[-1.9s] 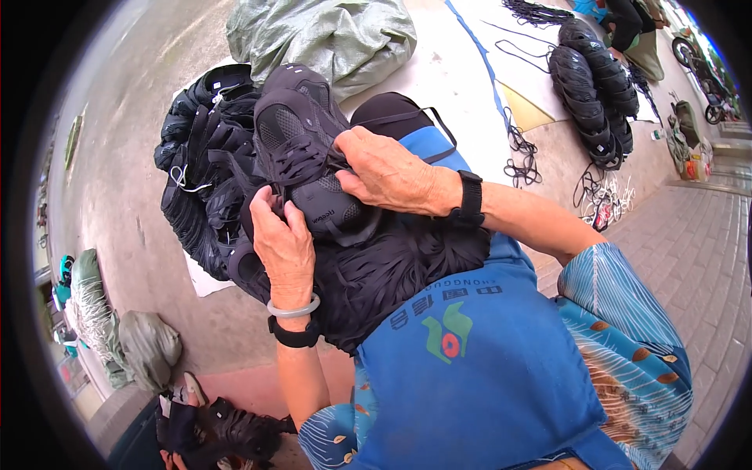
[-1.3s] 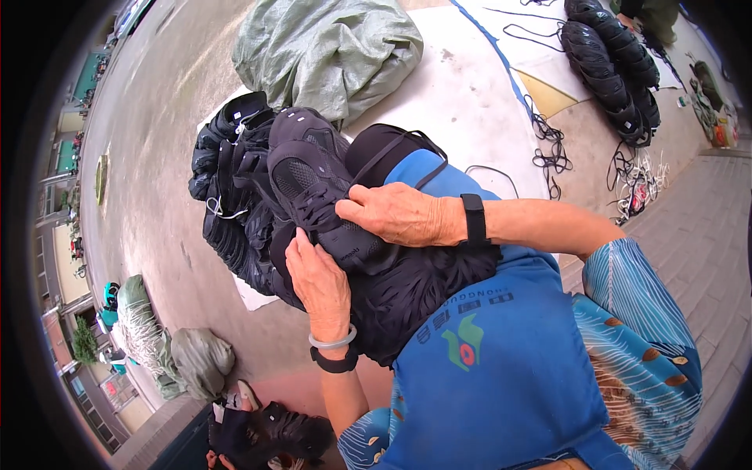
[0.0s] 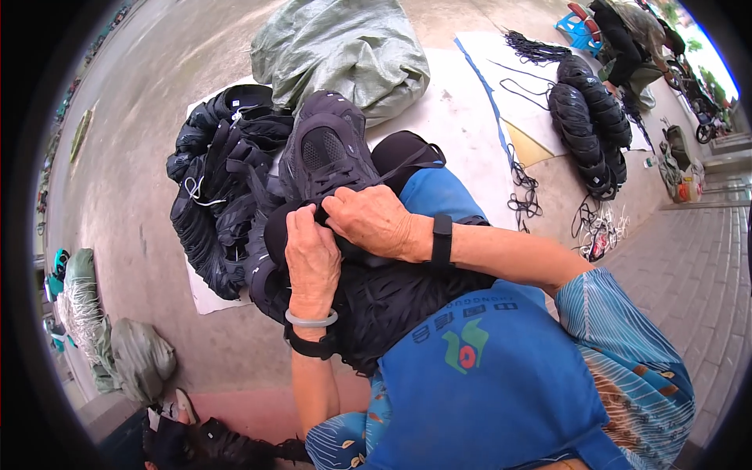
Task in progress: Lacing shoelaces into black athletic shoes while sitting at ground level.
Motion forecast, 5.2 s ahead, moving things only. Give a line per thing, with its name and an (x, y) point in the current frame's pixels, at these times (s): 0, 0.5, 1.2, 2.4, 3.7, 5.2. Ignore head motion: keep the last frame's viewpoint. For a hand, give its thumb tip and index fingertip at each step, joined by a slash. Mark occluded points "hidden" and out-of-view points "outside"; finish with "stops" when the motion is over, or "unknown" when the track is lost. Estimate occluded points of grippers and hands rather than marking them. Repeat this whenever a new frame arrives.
black mesh athletic shoe: (330, 167) (338, 167) (333, 177) (320, 191) (330, 177) (342, 181)
flat black shoelace: (336, 183) (348, 183) (349, 189) (382, 178) (341, 186) (351, 187)
left hand: (317, 224)/(312, 206) (343, 240)/(344, 216) (336, 235)/(339, 239) (334, 227)/(334, 231) (342, 222)/(338, 210) (539, 290)/(550, 273)
right hand: (335, 223)/(338, 210) (366, 250)/(371, 248) (400, 232)/(400, 230) (542, 301)/(496, 337) (374, 221)/(375, 210) (401, 204)/(389, 198)

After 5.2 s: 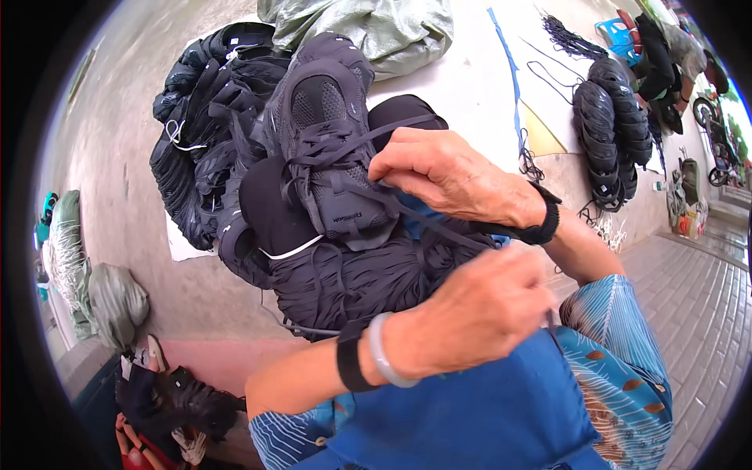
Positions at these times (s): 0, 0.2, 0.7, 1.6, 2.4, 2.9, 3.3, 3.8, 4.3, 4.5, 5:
left hand: (535, 320)/(553, 304) (401, 238)/(412, 235) (309, 188)/(309, 172) (322, 184)/(319, 178) (255, 222)/(266, 232) (80, 350)/(80, 352) (106, 328)/(102, 320) (96, 348)/(104, 359) (95, 366)/(89, 356) (94, 377)/(88, 369) (204, 221)/(205, 215)
right hand: (393, 184)/(380, 175) (373, 185)/(371, 173) (359, 184)/(360, 172) (355, 197)/(346, 181) (336, 292)/(327, 266) (467, 197)/(486, 203) (485, 130)/(483, 127) (359, 185)/(365, 173) (373, 162)/(368, 153) (362, 167)/(355, 157) (362, 178)/(371, 168)

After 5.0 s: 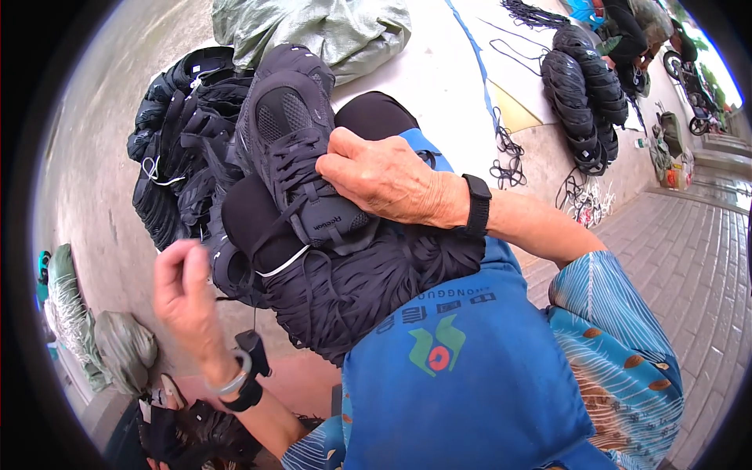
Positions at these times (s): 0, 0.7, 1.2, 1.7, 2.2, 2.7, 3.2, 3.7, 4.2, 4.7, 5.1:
left hand: (191, 254)/(190, 248) (284, 191)/(282, 183) (281, 184)/(278, 192) (274, 185)/(267, 192) (280, 204)/(268, 205) (291, 211)/(287, 194) (289, 194)/(282, 184) (290, 199)/(286, 193) (293, 214)/(291, 205) (279, 222)/(280, 210) (289, 225)/(286, 214)
right hand: (336, 184)/(343, 172) (341, 184)/(342, 169) (337, 161)/(346, 161) (340, 180)/(348, 166) (344, 196)/(348, 175) (340, 177)/(343, 161) (341, 160)/(349, 161) (350, 174)/(351, 169) (347, 164)/(351, 170) (349, 170)/(352, 172) (344, 184)/(348, 177)

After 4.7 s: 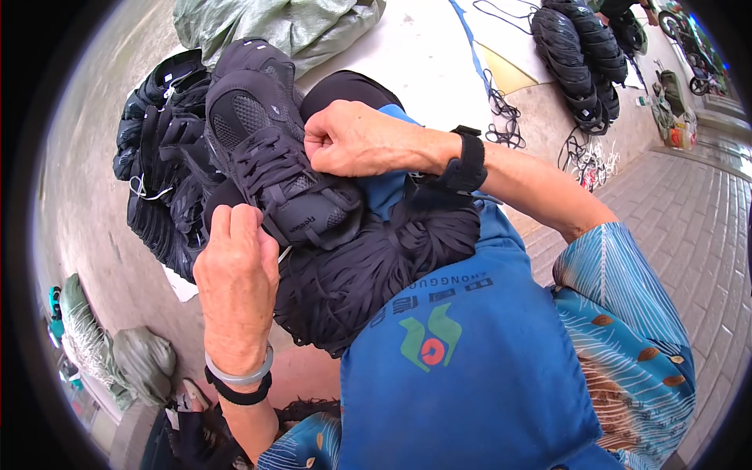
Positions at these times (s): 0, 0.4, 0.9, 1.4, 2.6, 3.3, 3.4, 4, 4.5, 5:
flat black shoelace: (273, 166) (268, 166) (260, 168) (255, 165) (260, 165) (257, 165) (266, 164) (277, 162) (272, 165) (266, 162)
left hand: (254, 229)/(251, 217) (266, 229)/(260, 219) (270, 217)/(261, 209) (254, 207)/(253, 197) (268, 212)/(257, 206) (251, 217)/(256, 203) (254, 226)/(260, 209) (256, 229)/(269, 192) (257, 197)/(252, 187) (252, 195)/(247, 187)
right hand: (321, 160)/(326, 161) (314, 179)/(318, 169) (312, 186)/(305, 177) (304, 186)/(299, 176) (304, 189)/(300, 179) (304, 193)/(299, 181) (313, 198)/(307, 181) (358, 163)/(351, 153) (343, 186)/(326, 164) (322, 211)/(282, 187)

